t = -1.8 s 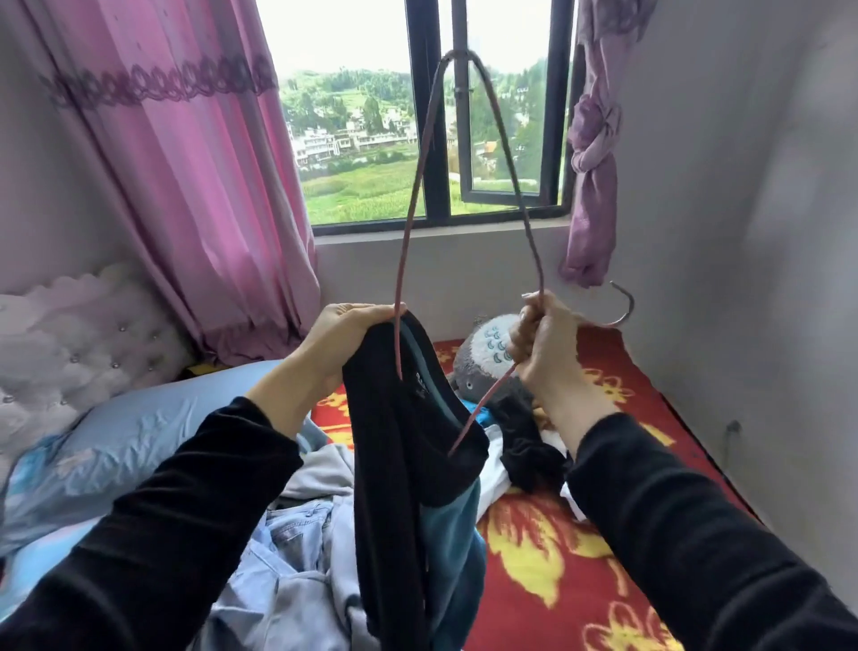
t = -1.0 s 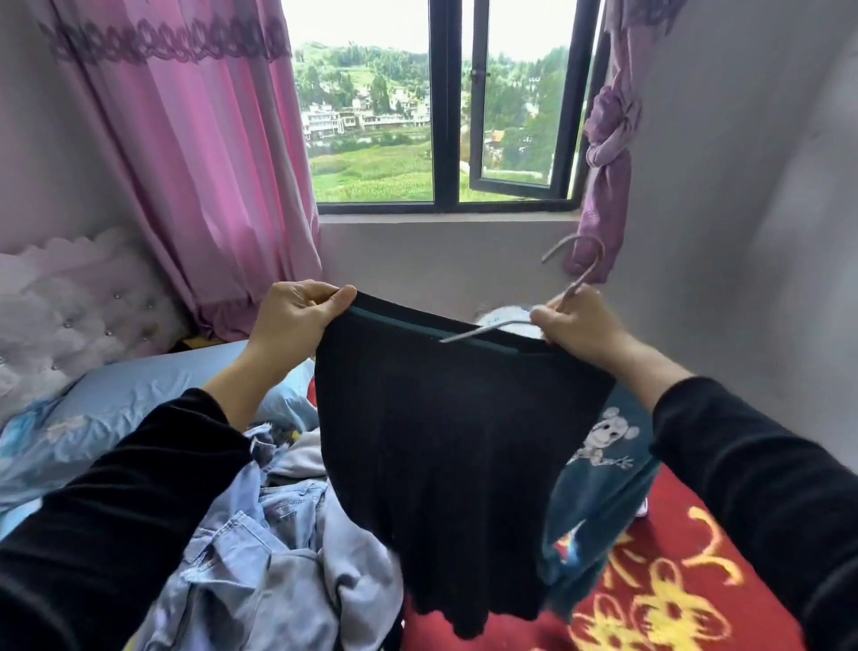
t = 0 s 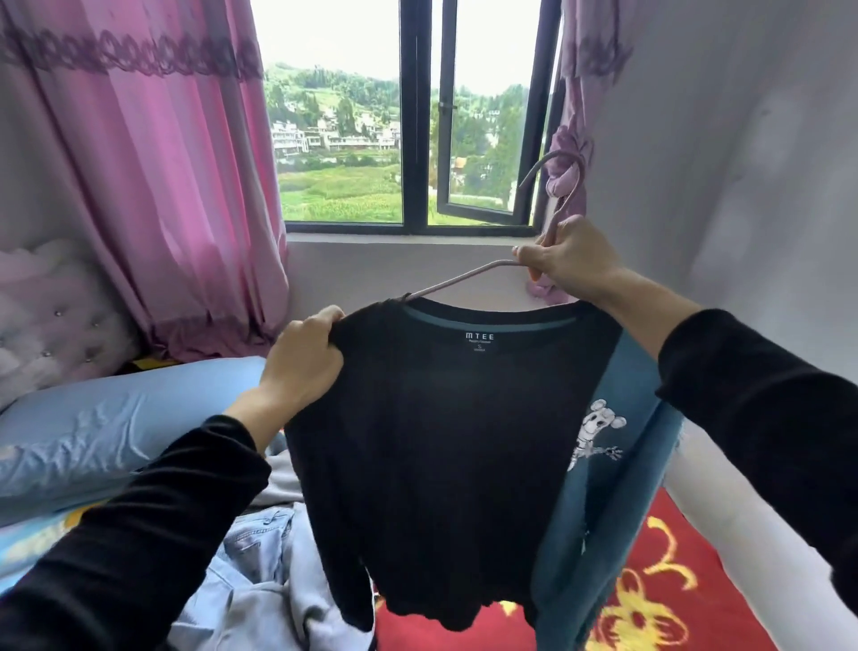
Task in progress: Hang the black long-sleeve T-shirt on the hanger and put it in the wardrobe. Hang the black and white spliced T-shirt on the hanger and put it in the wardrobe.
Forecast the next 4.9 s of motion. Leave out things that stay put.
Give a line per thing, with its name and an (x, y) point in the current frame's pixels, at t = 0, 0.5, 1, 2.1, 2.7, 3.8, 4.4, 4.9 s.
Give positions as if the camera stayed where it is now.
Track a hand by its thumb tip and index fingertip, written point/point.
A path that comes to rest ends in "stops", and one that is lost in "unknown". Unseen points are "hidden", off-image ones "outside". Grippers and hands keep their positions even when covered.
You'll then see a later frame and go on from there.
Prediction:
black long-sleeve T-shirt with teal sleeve: (463, 456) (436, 474) (372, 472) hidden hidden hidden hidden hidden
pink hanger: (507, 266) (452, 269) (382, 259) hidden hidden hidden hidden hidden
left hand: (317, 349)/(344, 334) (314, 311)/(347, 313) (286, 277)/(274, 311) unknown
right hand: (512, 248)/(533, 280) (447, 243)/(470, 283) (451, 313)/(508, 332) unknown

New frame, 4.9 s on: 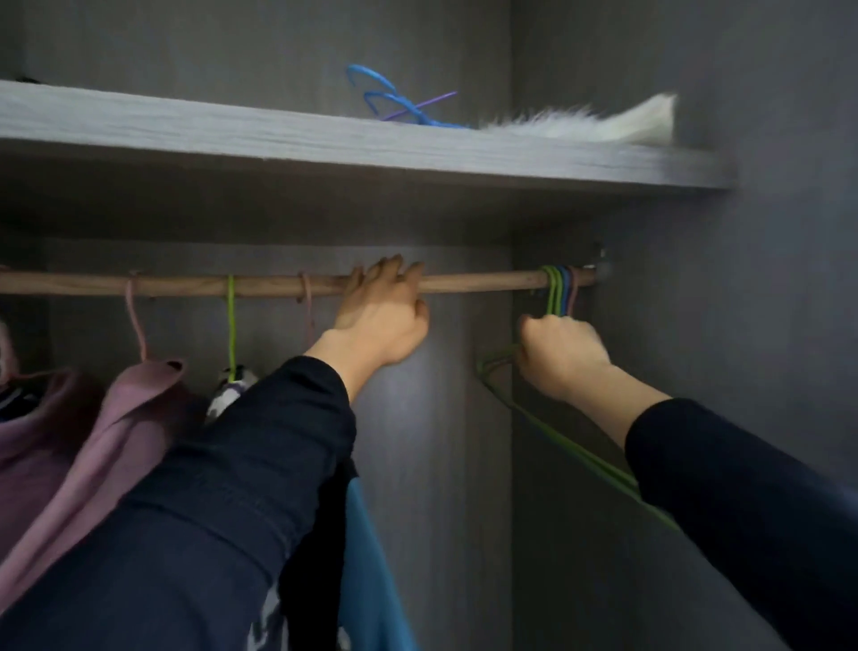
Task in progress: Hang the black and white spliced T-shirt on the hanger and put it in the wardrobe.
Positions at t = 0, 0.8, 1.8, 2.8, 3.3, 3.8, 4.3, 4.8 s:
green wire hanger: (556, 383) (542, 390) outside hidden hidden hidden hidden hidden
left hand: (419, 300)/(418, 256) (426, 292)/(425, 268) (855, 591)/(806, 523) unknown
right hand: (521, 343)/(524, 335) (521, 337)/(528, 330) outside unknown

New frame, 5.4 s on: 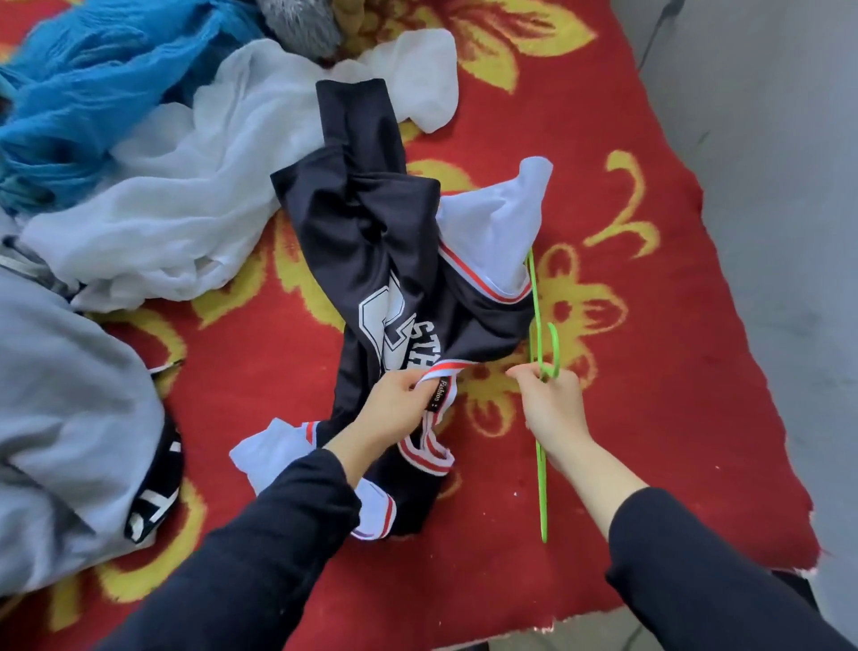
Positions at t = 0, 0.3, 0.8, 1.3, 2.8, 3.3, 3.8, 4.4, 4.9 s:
green wire hanger: (540, 383) (496, 402) hidden hidden hidden hidden hidden hidden hidden
black and white number 23 T-shirt: (395, 315) (393, 340) (252, 508) hidden hidden hidden hidden hidden hidden
left hand: (434, 380)/(431, 404) (454, 411)/(411, 441) unknown
right hand: (515, 369)/(522, 394) (471, 328)/(500, 349) unknown

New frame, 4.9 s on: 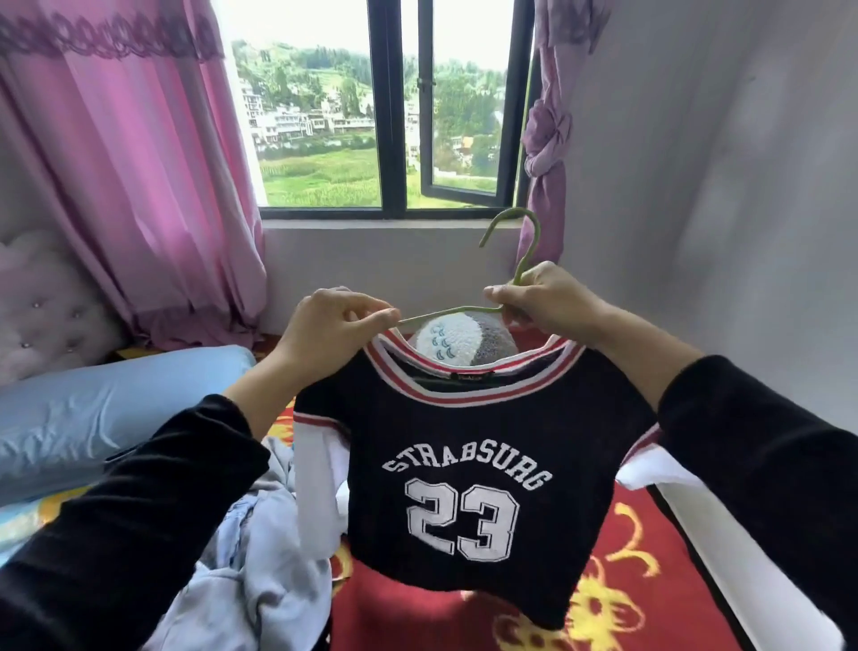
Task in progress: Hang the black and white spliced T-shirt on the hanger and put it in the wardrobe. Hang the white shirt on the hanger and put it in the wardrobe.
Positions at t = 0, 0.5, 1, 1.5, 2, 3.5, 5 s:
green wire hanger: (483, 315) (466, 317) (393, 309) outside hidden hidden hidden
black and white number 23 T-shirt: (476, 477) (468, 488) (403, 513) outside hidden hidden hidden
left hand: (396, 314)/(395, 314) (386, 328)/(343, 363) (265, 340)/(214, 388) unknown
right hand: (482, 290)/(503, 325) (465, 283)/(479, 320) (448, 330)/(472, 337) outside unknown

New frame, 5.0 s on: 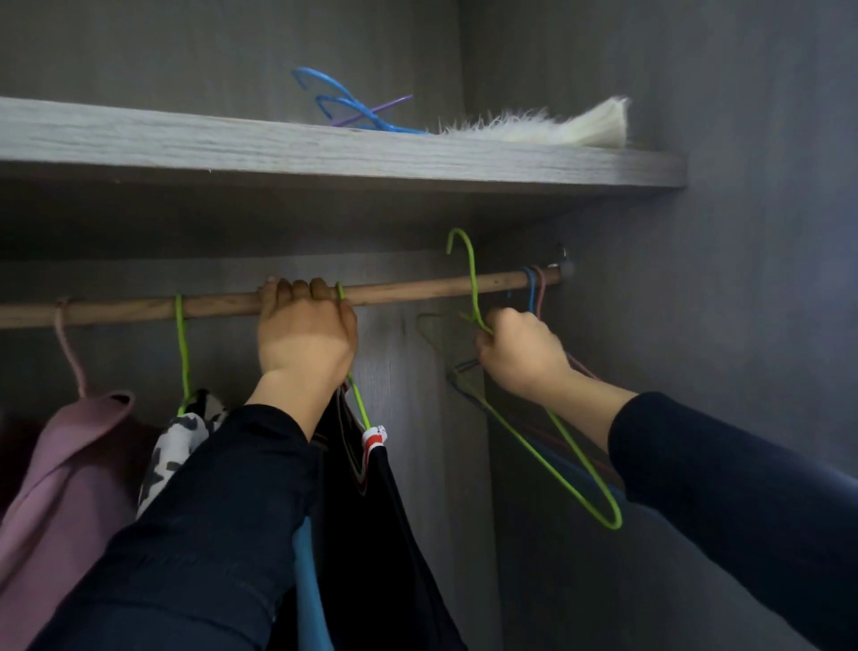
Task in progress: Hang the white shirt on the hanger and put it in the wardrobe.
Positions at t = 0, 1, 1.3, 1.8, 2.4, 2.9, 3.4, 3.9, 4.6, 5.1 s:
left hand: (337, 301)/(312, 298) outside unknown

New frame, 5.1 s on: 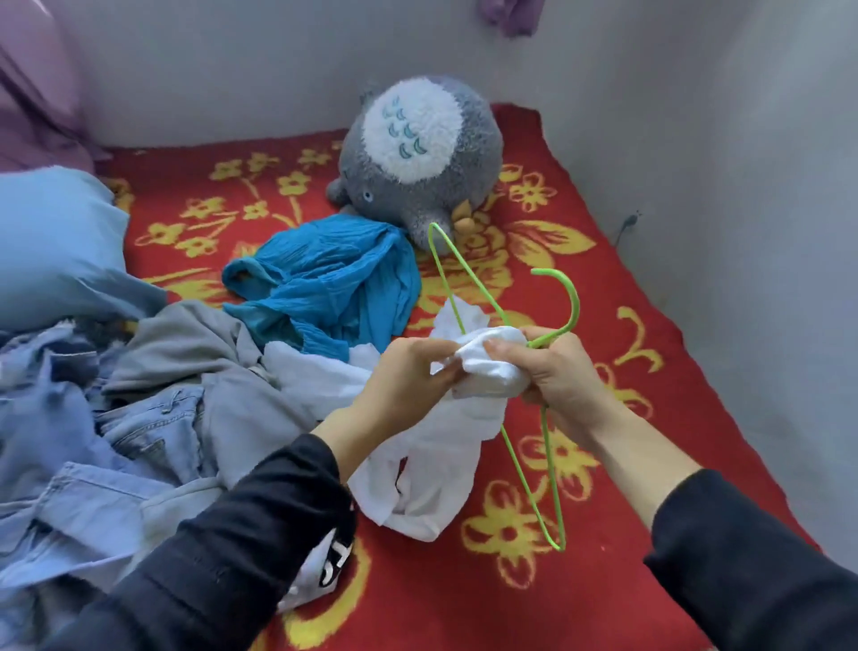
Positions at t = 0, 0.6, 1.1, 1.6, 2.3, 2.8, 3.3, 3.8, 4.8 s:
green wire hanger: (516, 396) outside outside (618, 158) (458, 342) (381, 327) (321, 346) (175, 305) (118, 168)
white shirt: (429, 423) (473, 247) (399, 130) (263, 405) (191, 498) (144, 550) (147, 574) (138, 540) (61, 543)
right hand: (486, 346)/(484, 357) outside (594, 15)/outside (531, 26)/(569, 53) (408, 256)/(407, 287) (292, 236)/(285, 260) (305, 382)/(342, 373) (287, 235)/(287, 273) (380, 134)/(395, 112)

